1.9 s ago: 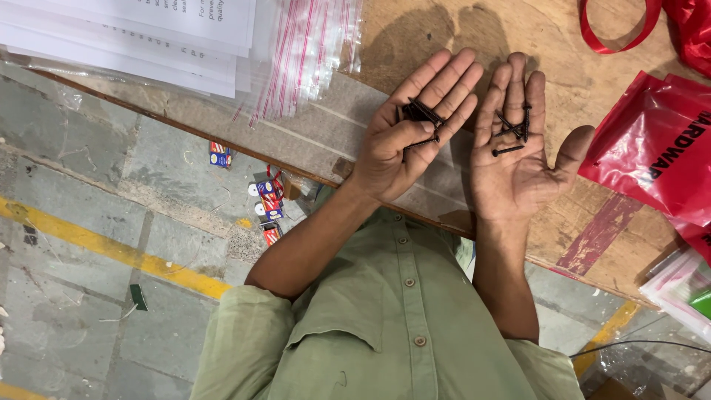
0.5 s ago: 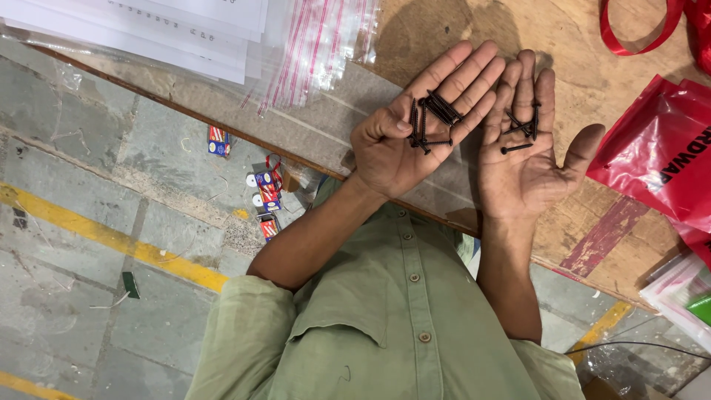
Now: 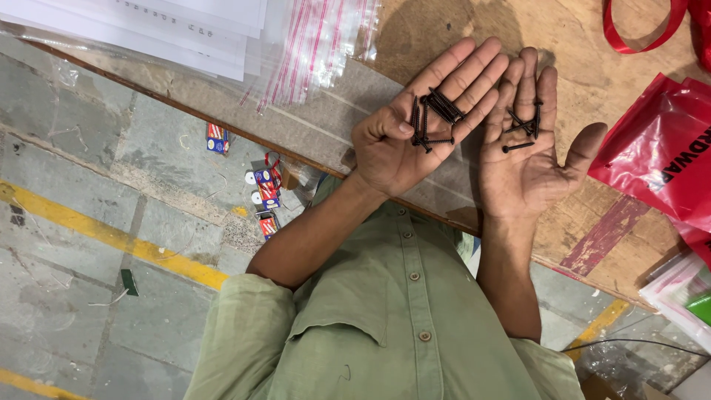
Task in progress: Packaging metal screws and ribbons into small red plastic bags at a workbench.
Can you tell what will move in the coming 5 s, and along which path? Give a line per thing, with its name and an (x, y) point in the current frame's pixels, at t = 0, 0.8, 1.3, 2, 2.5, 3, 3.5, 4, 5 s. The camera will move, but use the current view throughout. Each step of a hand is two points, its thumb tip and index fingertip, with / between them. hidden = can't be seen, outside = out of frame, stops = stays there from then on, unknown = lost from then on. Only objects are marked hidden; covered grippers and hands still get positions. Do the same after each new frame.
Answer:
bunch of black screws: (523, 126) (523, 125) (523, 125) (522, 127) (522, 128) (521, 126) (490, 114) (481, 107) (581, 256)
red plastic HARDWARE bag: (664, 148) (664, 148) (664, 148) (664, 148) (664, 148) (664, 148) (664, 148) (664, 148) (655, 168)
left hand: (409, 133)/(471, 41) (413, 133)/(471, 39) (416, 136)/(471, 41) (433, 140)/(471, 40) (437, 139)/(472, 43) (432, 136)/(468, 43) (411, 65)/(463, 48) (491, 100)/(552, 63) (682, 157)/(710, 172)
right hand: (606, 125)/(546, 76) (606, 125)/(546, 78) (605, 126)/(546, 78) (605, 127)/(545, 78) (605, 129)/(546, 78) (604, 126)/(542, 78) (547, 98)/(506, 62) (512, 90)/(500, 62) (622, 250)/(611, 233)

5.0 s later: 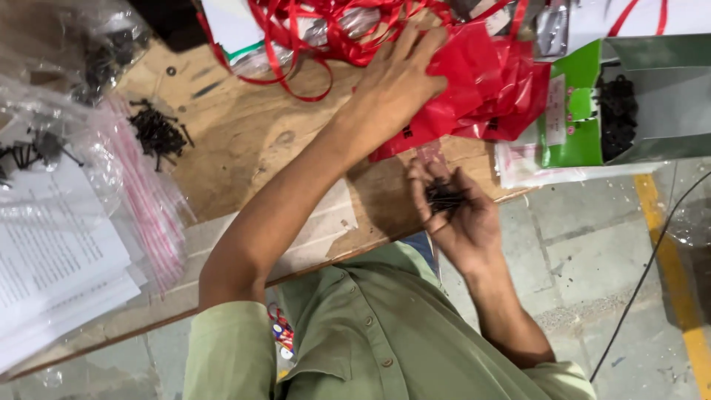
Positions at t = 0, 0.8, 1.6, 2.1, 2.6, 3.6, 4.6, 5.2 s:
bunch of black screws: (443, 197) (457, 168) hidden hidden hidden hidden hidden hidden
red plastic HARDWARE bag: (428, 111) (405, 139) (407, 163) (380, 151) (385, 148) (369, 160) (371, 175) (360, 167)
left hand: (419, 99)/(441, 92) (420, 158)/(428, 135) (402, 157)/(407, 141) (365, 155)/(360, 139) (383, 168)/(364, 118) (361, 177)/(343, 129) (340, 180)/(328, 153) (331, 183)/(324, 156)
right hand: (464, 169)/(436, 169) (465, 145)/(443, 146) (427, 89)/(396, 107) (411, 165)/(398, 154) (419, 173)/(391, 138) (408, 173)/(393, 149) (361, 185)/(352, 159) (351, 190)/(340, 164)

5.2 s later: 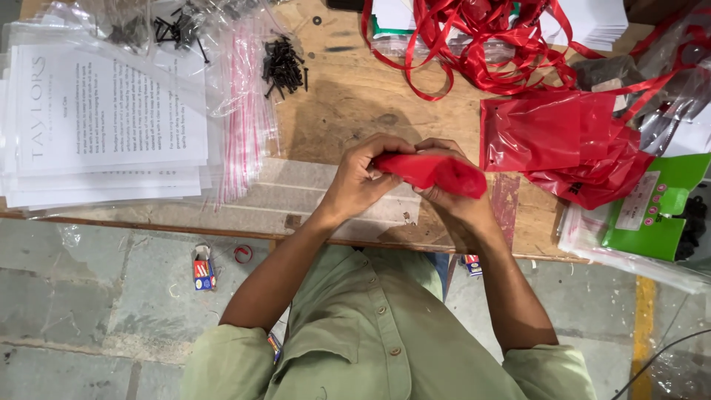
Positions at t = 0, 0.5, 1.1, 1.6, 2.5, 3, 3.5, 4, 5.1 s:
red plastic HARDWARE bag: (431, 173) (426, 164) (436, 150) (432, 159) (406, 154) (426, 165) (404, 156) (415, 149) (406, 157)
left hand: (401, 175)/(409, 149) (391, 155)/(398, 147) (385, 151)/(389, 148) (389, 154)/(387, 135) (404, 162)/(394, 133) (429, 166)/(433, 145) (386, 159)/(386, 103) (388, 142)/(367, 96) (380, 142)/(380, 134)
right hand: (418, 188)/(419, 161) (424, 166)/(430, 143) (441, 157)/(447, 137) (430, 157)/(432, 143) (421, 153)/(412, 153) (424, 163)/(420, 157) (431, 157)/(428, 152) (453, 147)/(475, 127) (443, 154)/(446, 150)

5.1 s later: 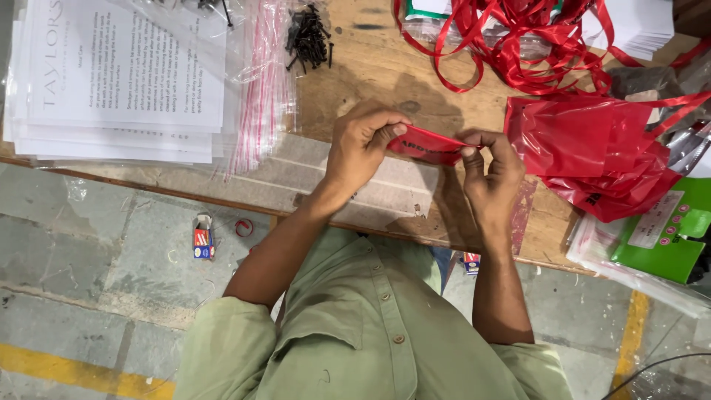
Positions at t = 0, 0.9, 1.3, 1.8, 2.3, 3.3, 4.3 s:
red plastic HARDWARE bag: (428, 146) (428, 144) (421, 150) (419, 154) (411, 147) (408, 153) (410, 178)
left hand: (402, 127)/(404, 119) (406, 140)/(405, 123) (404, 137)/(395, 133) (390, 136)/(398, 135) (403, 153)/(399, 132) (398, 153)/(405, 139) (389, 185)/(395, 171)
right hand: (466, 146)/(470, 143) (453, 147)/(456, 137) (433, 156)/(445, 132) (446, 147)/(451, 134) (430, 152)/(436, 136) (437, 155)/(438, 144) (431, 181)/(431, 175)

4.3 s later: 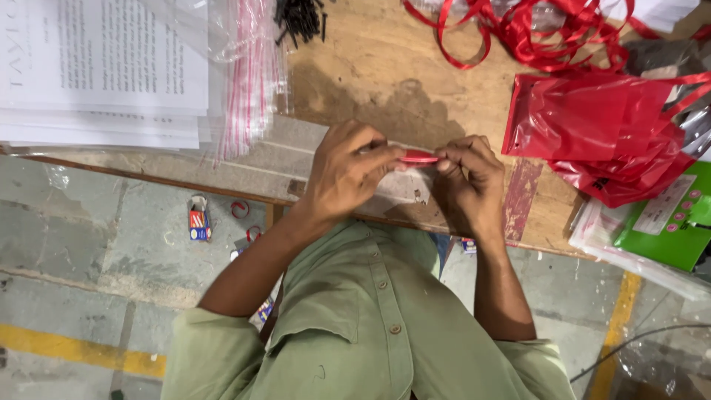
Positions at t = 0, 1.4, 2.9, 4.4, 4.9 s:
red plastic HARDWARE bag: (416, 159) (379, 268) (394, 243) (389, 214) (395, 210)
left hand: (392, 165)/(400, 151) (381, 269)/(381, 252) (387, 260)/(376, 227) (391, 228)/(380, 198) (401, 240)/(390, 193)
right hand: (437, 162)/(438, 155) (398, 270)/(395, 261) (409, 239)/(406, 231) (409, 210)/(412, 206) (417, 200)/(420, 198)

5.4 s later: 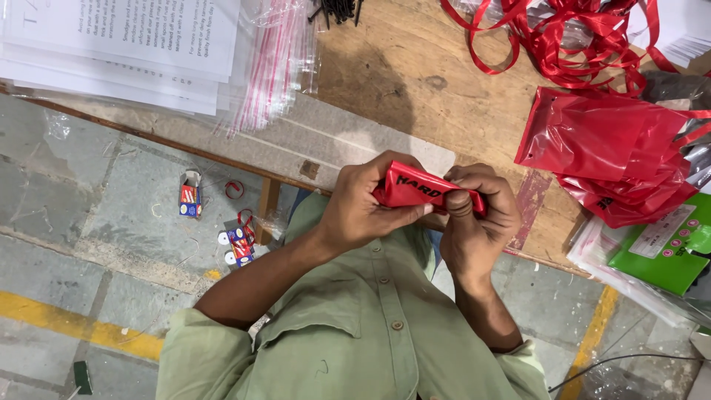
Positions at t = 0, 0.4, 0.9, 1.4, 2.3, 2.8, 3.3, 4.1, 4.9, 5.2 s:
red plastic HARDWARE bag: (428, 190) (426, 192) (429, 193) (437, 188) (436, 176) (426, 185) (430, 199) (427, 203) (428, 214) (431, 215)
left hand: (430, 212)/(422, 175) (422, 200)/(421, 177) (420, 197)/(421, 179) (430, 198)/(433, 177) (421, 180)/(421, 156) (414, 174)/(413, 170) (422, 183)/(420, 182) (413, 216)/(416, 197) (421, 220)/(405, 192) (425, 216)/(428, 199)
right hand: (455, 190)/(462, 185) (446, 189)/(453, 185) (450, 190)/(455, 186) (461, 180)/(467, 177) (455, 171)/(456, 168) (453, 183)/(460, 162) (444, 206)/(434, 197) (442, 208)/(438, 203) (443, 215)/(446, 204) (442, 217)/(446, 207)

